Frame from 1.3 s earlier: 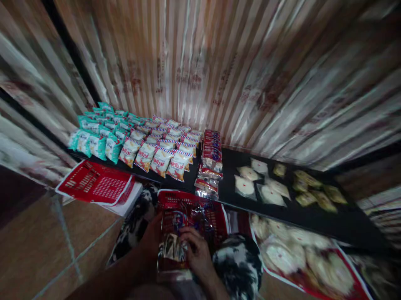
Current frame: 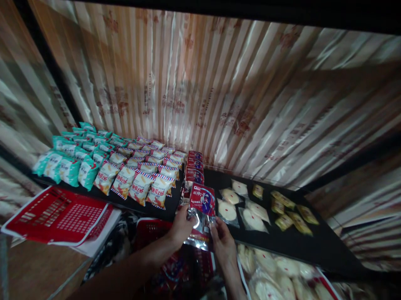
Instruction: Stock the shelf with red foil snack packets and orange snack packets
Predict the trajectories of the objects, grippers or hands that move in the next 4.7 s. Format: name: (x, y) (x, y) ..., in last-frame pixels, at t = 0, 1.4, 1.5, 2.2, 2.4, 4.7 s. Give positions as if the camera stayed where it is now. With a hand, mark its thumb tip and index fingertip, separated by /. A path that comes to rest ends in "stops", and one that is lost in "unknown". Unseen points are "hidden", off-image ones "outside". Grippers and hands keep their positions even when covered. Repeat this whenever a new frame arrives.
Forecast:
red foil snack packet: (200, 217) (197, 204) (195, 202) (194, 205) (196, 205) (193, 208)
left hand: (198, 218)/(197, 209) (198, 199)/(200, 187) (204, 196)/(206, 185) (202, 193)/(200, 181) stops
right hand: (213, 224)/(213, 216) (203, 206)/(202, 201) (203, 207)/(202, 201) (207, 197)/(207, 194) (206, 197)/(205, 194) unknown

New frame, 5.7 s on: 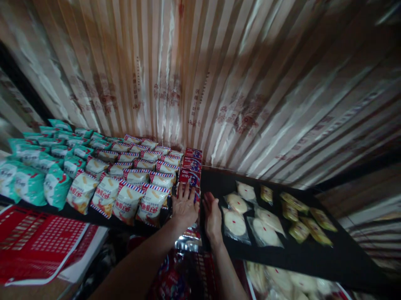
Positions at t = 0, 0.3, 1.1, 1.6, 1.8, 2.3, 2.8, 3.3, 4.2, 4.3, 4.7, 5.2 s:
red foil snack packet: hidden hidden hidden hidden hidden hidden hidden hidden (160, 279) (159, 278) (154, 278) outside
left hand: (197, 202)/(194, 188) (197, 202)/(194, 188) (197, 202)/(194, 187) (199, 202)/(195, 187) (199, 202)/(194, 187) (199, 200)/(191, 187) (195, 199)/(192, 190) (189, 292)/(199, 299) (157, 285)/(157, 282) (155, 286)/(156, 281) (144, 281)/(149, 255) outside
right hand: (218, 199)/(209, 191) (212, 213)/(204, 203) (212, 181)/(206, 176) (204, 177)/(204, 171) (197, 178)/(196, 171) (193, 179)/(193, 173) (197, 190)/(194, 186) (207, 261)/(208, 244) (169, 261)/(169, 262) (170, 261)/(169, 261) (163, 275)/(158, 270) outside

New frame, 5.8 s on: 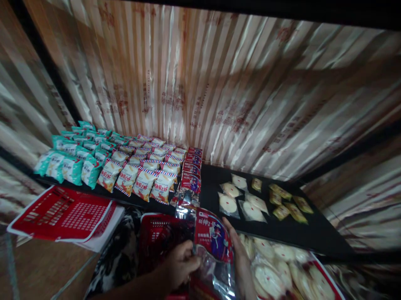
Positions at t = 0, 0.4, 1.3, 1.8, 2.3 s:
red foil snack packet: (214, 254) (216, 244) (209, 161) (197, 154) (196, 154)
left hand: (205, 263)/(203, 262) (207, 241)/(206, 246) (203, 187)/(208, 174) (198, 173)/(199, 162) (197, 171)/(197, 161)
right hand: (228, 226)/(220, 219) (220, 253)/(217, 243) (208, 166)/(214, 163) (198, 155)/(202, 150) (197, 157)/(199, 153)

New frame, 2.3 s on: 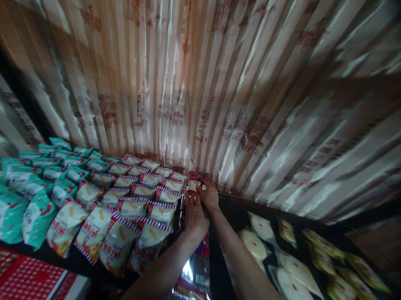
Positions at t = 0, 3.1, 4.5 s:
red foil snack packet: hidden outside (208, 230)
left hand: (200, 213)/(199, 195) outside (200, 258)/(190, 222)
right hand: (199, 186)/(201, 180) outside (224, 241)/(223, 228)

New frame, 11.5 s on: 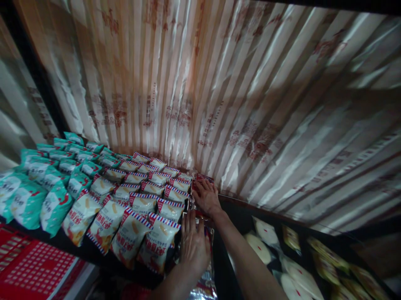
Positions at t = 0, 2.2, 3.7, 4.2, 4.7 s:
red foil snack packet: hidden outside outside (220, 297) (204, 224)
left hand: (205, 237)/(202, 219) outside outside outside (197, 265)/(198, 244)

